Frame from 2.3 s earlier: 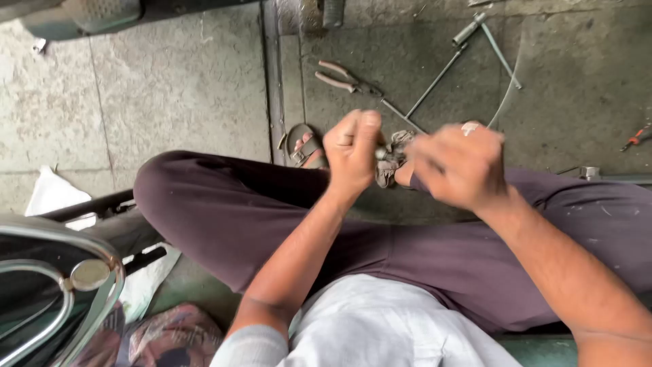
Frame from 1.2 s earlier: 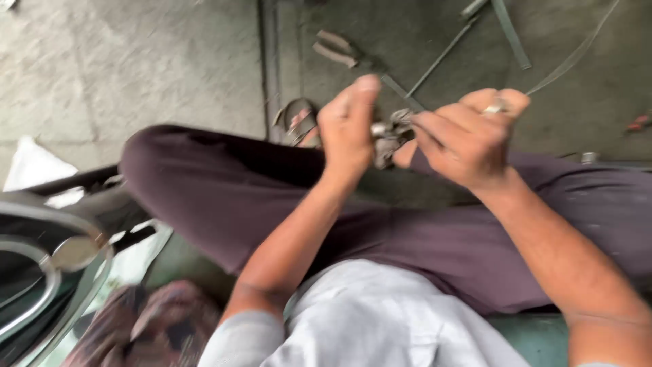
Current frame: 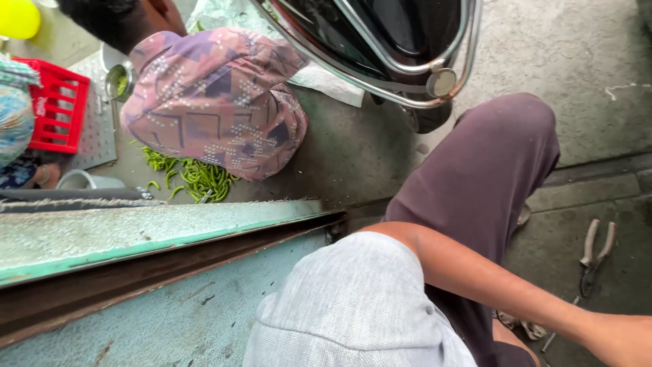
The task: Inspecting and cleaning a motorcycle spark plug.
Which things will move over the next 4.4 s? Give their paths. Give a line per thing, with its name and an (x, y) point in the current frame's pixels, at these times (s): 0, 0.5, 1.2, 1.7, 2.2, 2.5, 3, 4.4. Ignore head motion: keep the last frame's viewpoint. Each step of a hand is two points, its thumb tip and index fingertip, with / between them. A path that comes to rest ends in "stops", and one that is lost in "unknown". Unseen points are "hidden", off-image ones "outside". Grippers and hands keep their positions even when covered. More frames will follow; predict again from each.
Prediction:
spark plug: hidden outside outside outside outside (649, 334) outside outside

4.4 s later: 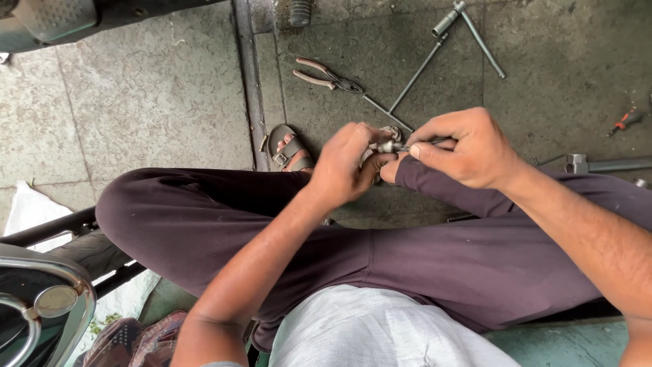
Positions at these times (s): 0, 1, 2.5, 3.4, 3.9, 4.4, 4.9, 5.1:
spark plug: (384, 147) (386, 150) (327, 143) (381, 162) (384, 157) (338, 107) (355, 105) (342, 99)
thin steel wire cable: (430, 142) (494, 117) hidden (426, 155) (428, 152) hidden hidden hidden
left hand: (390, 153)/(384, 134) (385, 155)/(379, 155) (325, 152)/(326, 141) (382, 174)/(382, 152) (381, 165)/(379, 144) (347, 114)/(332, 103) (352, 99)/(331, 102) (339, 114)/(333, 97)
right hand: (415, 149)/(410, 143) (412, 151)/(409, 141) (401, 179)/(400, 173) (410, 168)/(402, 168) (414, 156)/(411, 152) (373, 109)/(378, 102) (364, 99)/(376, 93) (370, 100)/(380, 93)

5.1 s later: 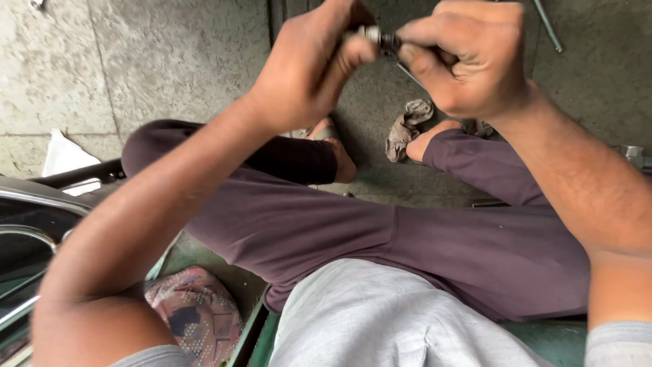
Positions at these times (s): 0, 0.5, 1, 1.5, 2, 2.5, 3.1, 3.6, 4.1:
spark plug: (374, 38) (374, 64) (387, 44) (402, 22) (366, 26) (375, 31) (379, 35) (386, 35) (393, 34)
thin steel wire cable: hidden (477, 29) (446, 67) (426, 90) (434, 49) (441, 9) (473, 15) (440, 63) (414, 101)
left hand: (369, 50)/(364, 39) (381, 40)/(367, 58) (365, 13)/(358, 10) (384, 25)/(379, 16) (361, 38)/(360, 25) (363, 30)/(355, 36) (373, 27)/(367, 44) (384, 45)/(364, 39) (379, 41)/(380, 31)
right hand: (401, 48)/(411, 43) (401, 62)/(407, 58) (426, 25)/(442, 46) (427, 28)/(431, 30) (403, 44)/(410, 43) (390, 37)/(399, 38) (407, 30)/(410, 30) (388, 50)/(395, 52) (415, 45)/(427, 64)

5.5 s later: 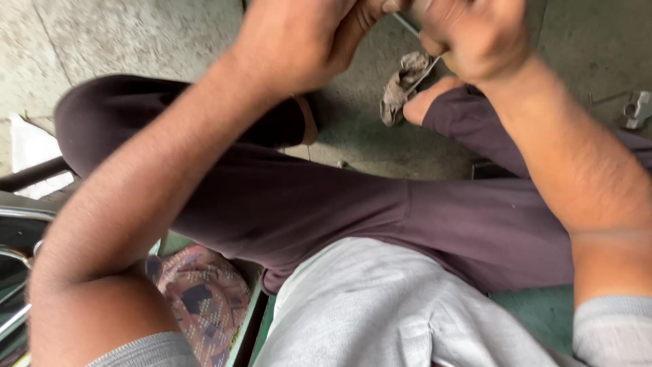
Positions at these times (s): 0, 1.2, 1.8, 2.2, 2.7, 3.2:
spark plug: hidden (400, 23) (385, 27) (381, 40) (406, 27) hidden
thin steel wire cable: (433, 64) (412, 131) (400, 19) (396, 22) (423, 116) hidden
left hand: (387, 6)/(379, 5) (367, 39)/(367, 19) (372, 39)/(367, 23) (377, 25)/(367, 47) (394, 43)/(390, 25) (383, 29)/(381, 28)
right hand: (424, 10)/(438, 30) (430, 33)/(432, 38) (415, 44)/(418, 49) (413, 33)/(417, 33) (443, 33)/(454, 58) (426, 18)/(453, 46)

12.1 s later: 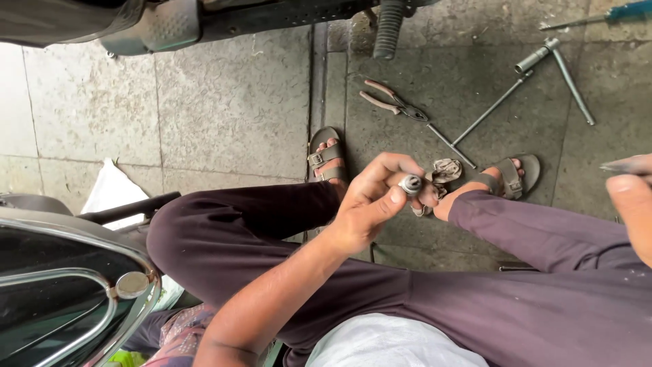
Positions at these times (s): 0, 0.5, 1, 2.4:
spark plug: (411, 185) (385, 279) (384, 217) (391, 215)
thin steel wire cable: (627, 168) (489, 203) (482, 195) (436, 187)
left hand: (395, 192)/(415, 171) (373, 268)/(398, 251) (379, 228)/(391, 214) (395, 216)/(392, 205)
right hand: (611, 187)/(609, 184) (500, 211)/(500, 198) (487, 202)/(486, 192) (438, 198)/(446, 193)

